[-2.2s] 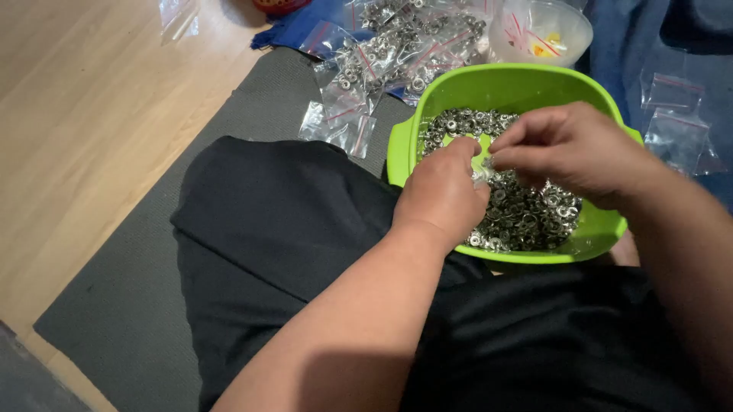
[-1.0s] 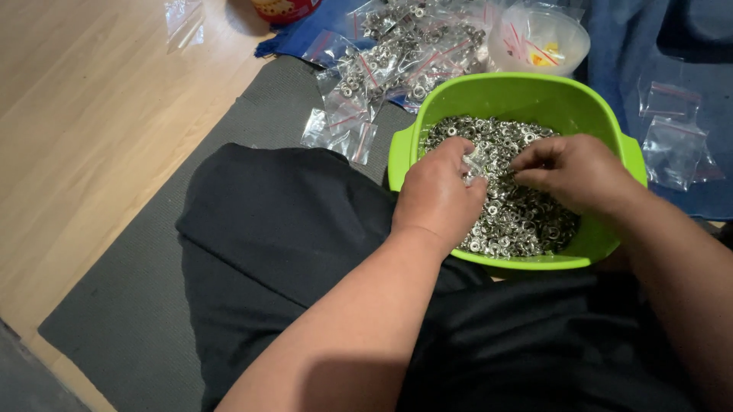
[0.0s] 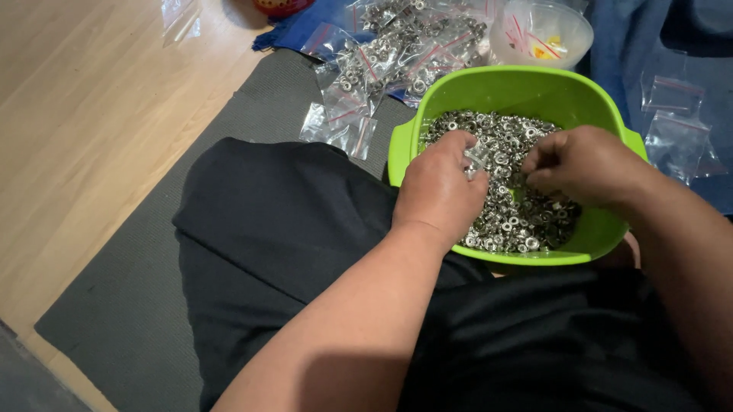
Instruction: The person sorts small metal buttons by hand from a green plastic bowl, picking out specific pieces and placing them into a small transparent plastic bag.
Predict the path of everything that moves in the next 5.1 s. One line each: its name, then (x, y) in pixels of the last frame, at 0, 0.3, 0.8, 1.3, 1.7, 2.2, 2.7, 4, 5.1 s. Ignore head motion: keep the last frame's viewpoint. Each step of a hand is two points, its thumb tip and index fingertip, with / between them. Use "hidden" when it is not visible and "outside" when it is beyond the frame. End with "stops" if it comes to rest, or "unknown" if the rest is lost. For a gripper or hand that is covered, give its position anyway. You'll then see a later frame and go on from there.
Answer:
right hand: (537, 188)/(527, 181) (520, 199)/(512, 190) (505, 187)/(505, 175) (538, 152)/(528, 134) (546, 138)/(540, 137) (551, 149)/(547, 133) (538, 154)/(543, 142) (508, 158)/(507, 159) (509, 226)/(497, 197)

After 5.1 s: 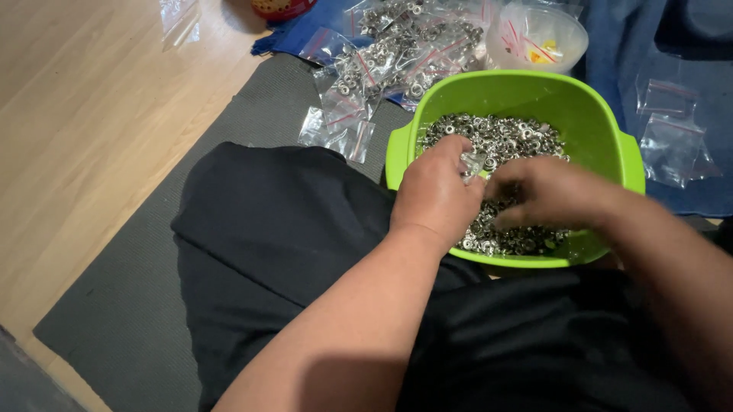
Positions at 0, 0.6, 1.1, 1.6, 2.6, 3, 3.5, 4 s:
small clear zip bag of metal buttons: (471, 166) (472, 165) (473, 169) (478, 179) (480, 174) (476, 184) (479, 174) (477, 173)
left hand: (470, 184)/(466, 149) (472, 182)/(466, 152) (471, 184)/(466, 153) (474, 201)/(476, 168) (473, 198)/(471, 158) (467, 200)/(472, 180) (475, 197)/(473, 158) (472, 196)/(472, 160)
right hand: (506, 229)/(494, 201) (521, 222)/(520, 207) (486, 221)/(480, 208) (491, 173)/(484, 168) (510, 172)/(507, 169) (487, 182)/(474, 182) (517, 175)/(509, 143) (517, 227)/(507, 214)

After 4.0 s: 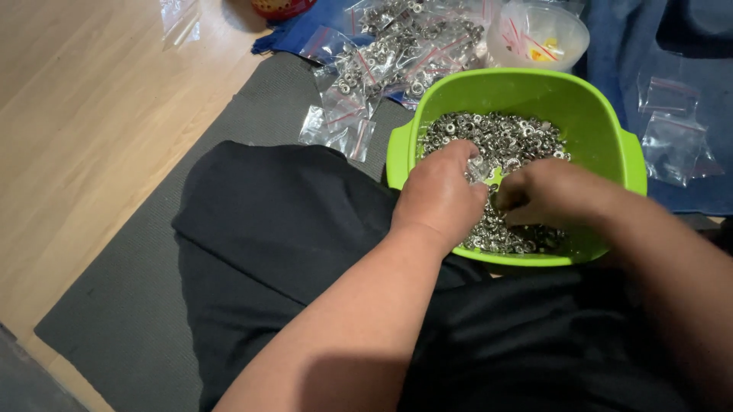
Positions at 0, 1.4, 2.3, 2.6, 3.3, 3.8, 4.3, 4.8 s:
right hand: (518, 224)/(507, 211) (527, 247)/(514, 225) (495, 199)/(483, 187) (506, 208)/(496, 198) (516, 192)/(509, 184) (525, 168)/(525, 169) (532, 154)/(521, 147) (512, 166)/(504, 160)

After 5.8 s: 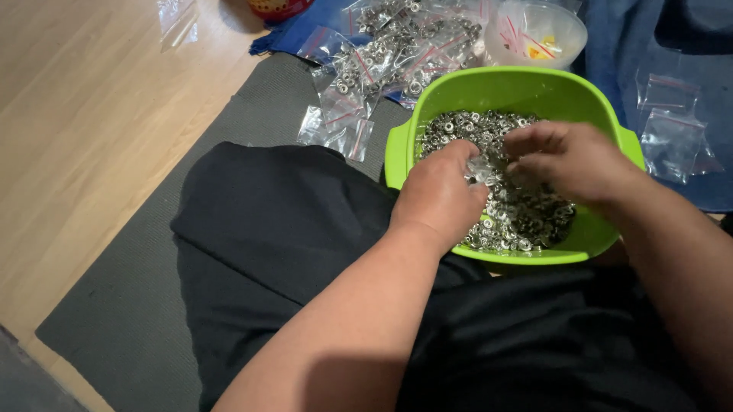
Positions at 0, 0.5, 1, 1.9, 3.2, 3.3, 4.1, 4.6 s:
right hand: (523, 169)/(507, 143) (512, 203)/(505, 188) (511, 193)/(505, 177) (509, 173)/(497, 168) (533, 146)/(526, 151) (535, 139)/(522, 150) (532, 155)/(523, 152) (543, 147)/(526, 150)

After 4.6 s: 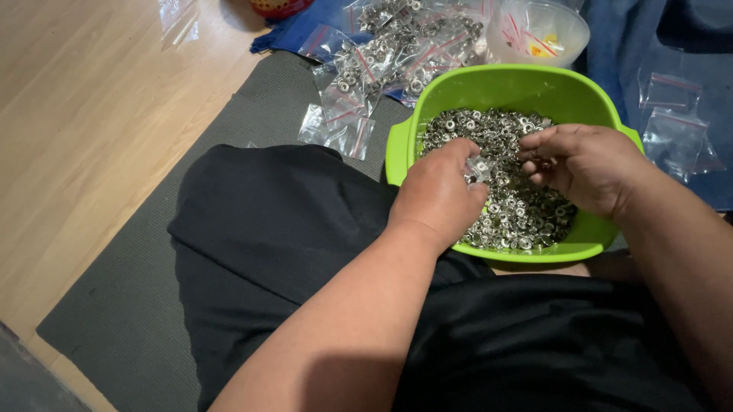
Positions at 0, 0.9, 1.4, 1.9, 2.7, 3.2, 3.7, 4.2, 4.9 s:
small clear zip bag of metal buttons: (475, 169) (477, 171) (477, 171) (479, 178) (476, 181) (484, 171) (507, 185) (503, 182) (502, 189)
left hand: (475, 193)/(475, 158) (474, 194)/(474, 157) (474, 193)/(474, 156) (475, 197)/(474, 166) (481, 187)/(485, 151) (501, 191)/(497, 167) (499, 191)/(509, 176) (498, 165)/(492, 162) (494, 198)/(490, 197)
right hand: (543, 143)/(526, 146) (521, 162)/(522, 163) (522, 171)/(520, 170) (510, 178)/(479, 171) (486, 176)/(473, 164) (516, 180)/(503, 171) (544, 183)/(517, 166) (538, 175)/(532, 172) (523, 180)/(513, 165)

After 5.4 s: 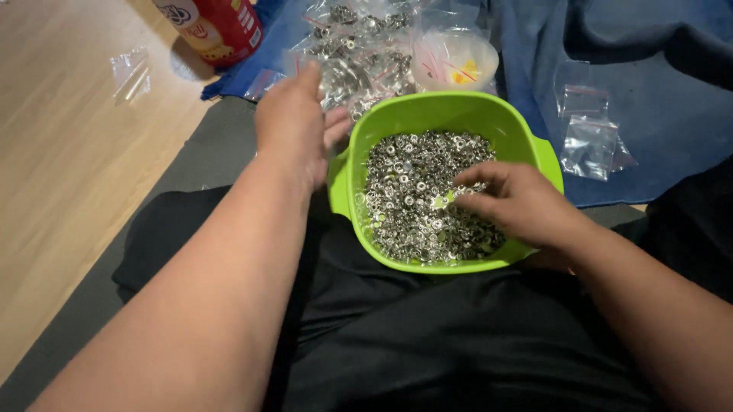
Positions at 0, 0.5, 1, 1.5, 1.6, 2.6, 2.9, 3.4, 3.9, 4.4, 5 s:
empty clear zip bag: (589, 148) (589, 148) (473, 127) (433, 195) (435, 200) (421, 186) (433, 179) (429, 187) (432, 161) (417, 173) (417, 173)
left hand: (308, 67)/(312, 81) (438, 161)/(430, 154) (404, 152)/(420, 173) (430, 185)/(432, 180) (431, 187)/(433, 180) (431, 180)/(426, 189) (434, 183)/(426, 193) (430, 179)/(417, 185) (423, 178)/(423, 188) (432, 183)/(426, 190) (434, 187)/(428, 190)
right hand: (465, 206)/(454, 187) (546, 174)/(555, 162) (497, 150)/(487, 139) (452, 179)/(445, 165) (457, 189)/(457, 188) (434, 196)/(435, 190) (433, 197)/(435, 202) (442, 190)/(440, 189) (433, 199)/(431, 193) (437, 195)/(435, 194) (436, 204)/(435, 183)

